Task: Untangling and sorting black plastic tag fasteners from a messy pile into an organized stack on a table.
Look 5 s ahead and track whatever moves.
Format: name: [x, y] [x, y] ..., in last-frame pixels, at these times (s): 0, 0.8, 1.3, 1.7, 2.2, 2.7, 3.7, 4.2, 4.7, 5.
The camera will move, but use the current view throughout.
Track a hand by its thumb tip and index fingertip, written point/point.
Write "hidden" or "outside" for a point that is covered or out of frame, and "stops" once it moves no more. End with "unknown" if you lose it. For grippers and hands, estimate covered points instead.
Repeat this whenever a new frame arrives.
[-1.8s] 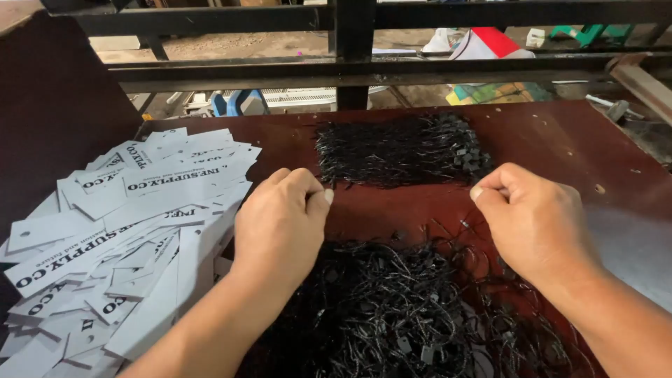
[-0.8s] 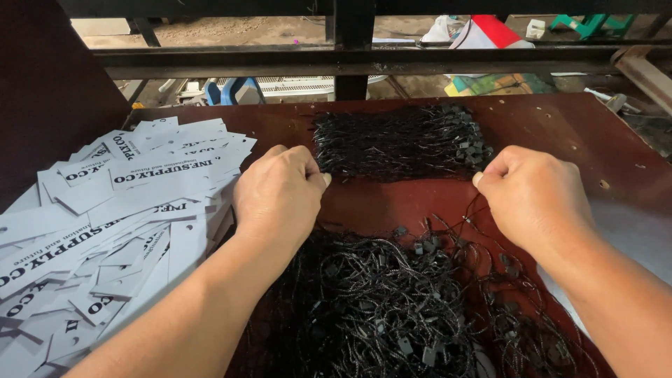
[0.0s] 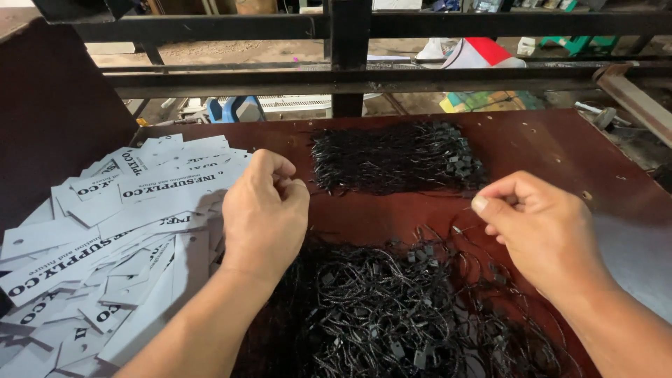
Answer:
black string tag fastener: hidden [443, 214] [437, 225] [433, 224] [439, 234] [444, 230] [439, 237] [448, 205] [389, 205] [388, 194]
left hand: [289, 187]/[289, 180] [441, 240]/[437, 210] [432, 228]/[422, 236] [422, 224]/[409, 243] [446, 247]/[421, 272] [436, 251]/[428, 271] [420, 249]/[421, 256] [415, 208]/[405, 220] [301, 203]/[295, 217] [302, 192]/[297, 204]
right hand: [482, 203]/[478, 207] [445, 207]/[429, 162] [478, 181]/[412, 172] [455, 240]/[448, 205] [457, 241]/[443, 241] [461, 240]/[463, 240] [458, 233]/[450, 218] [503, 192]/[503, 192] [475, 204]/[471, 207] [467, 190]/[468, 197]

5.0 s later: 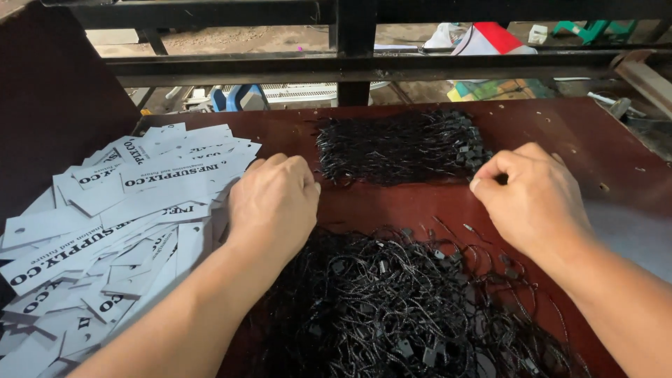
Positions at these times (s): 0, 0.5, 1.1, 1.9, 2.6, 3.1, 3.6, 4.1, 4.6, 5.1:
black string tag fastener: hidden hidden hidden hidden [439, 256] [453, 240] [467, 233] [467, 247] [452, 217] [457, 213]
left hand: [308, 181]/[303, 194] [310, 176]/[307, 191] [302, 182]/[307, 187] [321, 194]/[326, 194] [317, 192]/[325, 196] [311, 190]/[321, 195] [378, 181]/[392, 177] [421, 273]/[425, 271] [460, 245]/[449, 205] [428, 223]/[429, 236]
right hand: [479, 180]/[480, 188] [478, 177]/[484, 183] [503, 203]/[488, 202] [475, 210]/[454, 193] [452, 255]/[456, 261] [482, 237]/[463, 229] [493, 237]/[477, 222] [511, 222]/[491, 220] [463, 205]/[453, 204] [491, 176]/[492, 190]

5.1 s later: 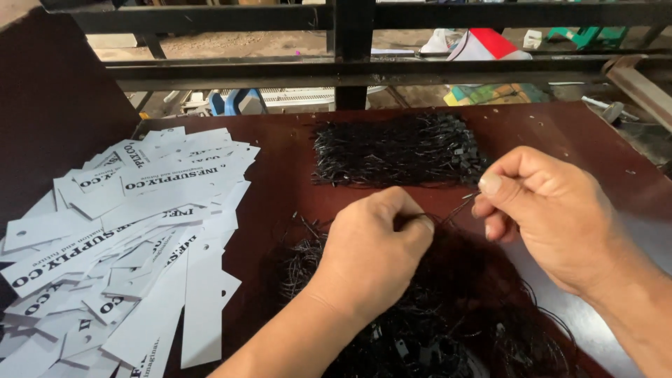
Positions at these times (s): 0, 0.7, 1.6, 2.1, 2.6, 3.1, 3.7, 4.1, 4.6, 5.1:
black string tag fastener: [449, 215] [464, 205] [403, 197] [402, 184] [402, 183] [399, 187] hidden hidden hidden hidden
black string tag fastener: hidden hidden hidden hidden hidden hidden [424, 251] [428, 243] [449, 209] [428, 207]
left hand: [421, 226]/[423, 238] [445, 221]/[439, 246] [317, 197]/[311, 220] [322, 185]/[324, 199] [327, 184]/[317, 198] [306, 194]/[303, 194] [372, 236]/[357, 248] [370, 235]/[359, 246] [442, 226]/[442, 243] [340, 214]/[353, 236]
right hand: [483, 180]/[484, 193] [498, 181]/[482, 172] [492, 196]/[485, 203] [476, 181]/[481, 187] [477, 179]/[482, 182] [490, 174]/[488, 171] [434, 241]/[446, 253] [445, 234]/[456, 243] [472, 187]/[467, 176] [492, 202]/[477, 188]

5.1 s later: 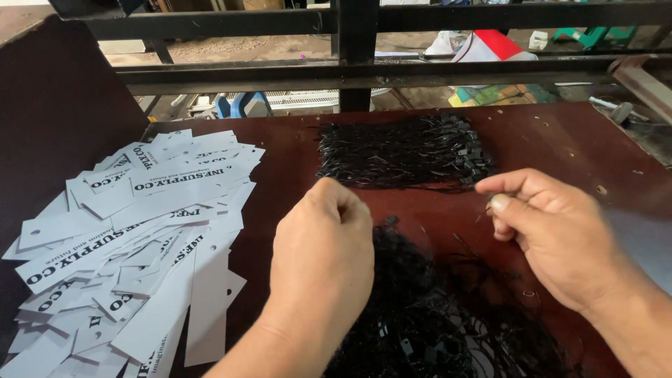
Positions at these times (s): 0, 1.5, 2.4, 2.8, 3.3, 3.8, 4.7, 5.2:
black string tag fastener: [430, 207] [463, 225] [447, 199] [435, 213] [403, 202] [402, 183] [403, 188] hidden
left hand: [343, 214]/[355, 235] [440, 232]/[434, 235] [388, 202]/[389, 228] [366, 231]/[358, 242] [315, 200]/[317, 217] [324, 180]/[318, 192] [350, 236]/[343, 246] [356, 239]/[352, 244]
right hand: [495, 202]/[479, 188] [481, 213]/[475, 192] [511, 181]/[512, 178] [502, 195]/[500, 201] [486, 195]/[482, 205] [475, 178]/[482, 185] [406, 237]/[383, 217] [415, 235]/[399, 226]

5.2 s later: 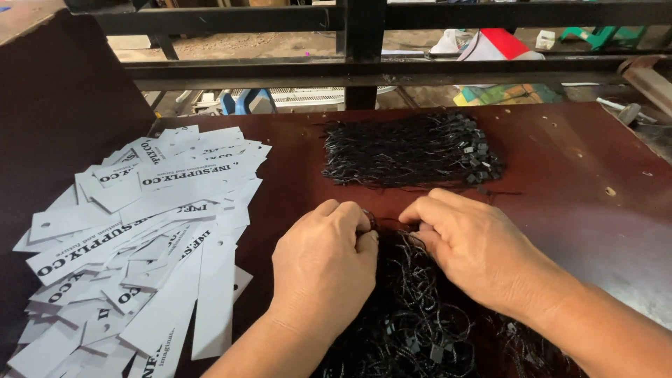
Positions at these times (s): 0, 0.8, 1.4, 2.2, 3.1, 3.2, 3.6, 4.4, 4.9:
black string tag fastener: hidden [429, 270] [463, 206] [404, 198] [409, 181] [409, 181] [410, 183] hidden hidden
black string tag fastener: hidden hidden hidden hidden hidden hidden hidden [438, 242] [442, 218]
left hand: [363, 235]/[359, 241] [365, 233]/[363, 242] [457, 230]/[453, 249] [323, 194]/[324, 208] [336, 175]/[327, 188] [335, 175]/[326, 187] [326, 173]/[324, 186] [362, 195]/[350, 197] [438, 240]/[427, 245]
right hand: [423, 233]/[406, 224] [448, 274]/[465, 287] [476, 178]/[475, 164] [481, 196]/[475, 207] [480, 175]/[483, 185] [481, 176]/[484, 186] [504, 174]/[495, 183] [463, 215]/[462, 227] [464, 203]/[467, 195]

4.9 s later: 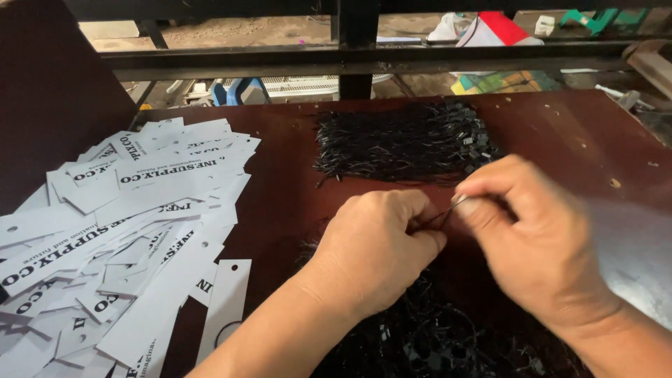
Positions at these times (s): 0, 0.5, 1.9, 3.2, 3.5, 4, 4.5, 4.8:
black string tag fastener: [441, 216] [465, 205] [437, 205] [402, 198] [409, 186] [409, 172] stops
left hand: [436, 239]/[425, 244] [434, 235]/[434, 251] [365, 220]/[378, 235] [307, 191]/[308, 220] [319, 187]/[326, 205] [328, 168]/[321, 184] [327, 171]/[317, 182] [322, 172]/[318, 187]
right hand: [464, 199]/[468, 191] [502, 168]/[502, 162] [505, 194]/[495, 186] [498, 199]/[496, 212] [492, 184]/[490, 193] [488, 170]/[492, 176] [501, 164]/[495, 178] [440, 239]/[428, 233]

